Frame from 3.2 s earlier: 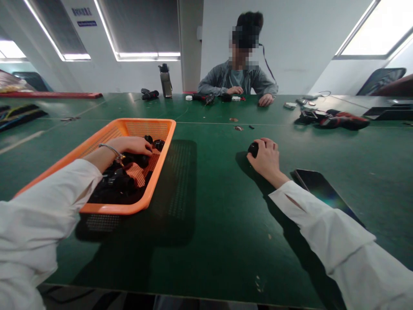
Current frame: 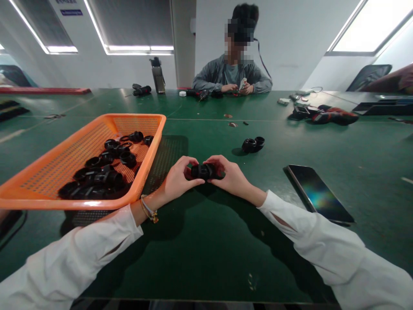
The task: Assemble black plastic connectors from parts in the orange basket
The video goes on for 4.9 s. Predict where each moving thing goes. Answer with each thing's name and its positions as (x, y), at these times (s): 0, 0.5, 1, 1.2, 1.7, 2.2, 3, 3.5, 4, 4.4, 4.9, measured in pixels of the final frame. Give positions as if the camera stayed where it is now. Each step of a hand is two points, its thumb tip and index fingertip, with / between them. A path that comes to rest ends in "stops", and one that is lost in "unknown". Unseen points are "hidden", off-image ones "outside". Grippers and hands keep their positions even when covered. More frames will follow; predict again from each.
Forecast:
left hand: (204, 181)/(198, 167) (205, 181)/(196, 168) (199, 174)/(198, 160) stops

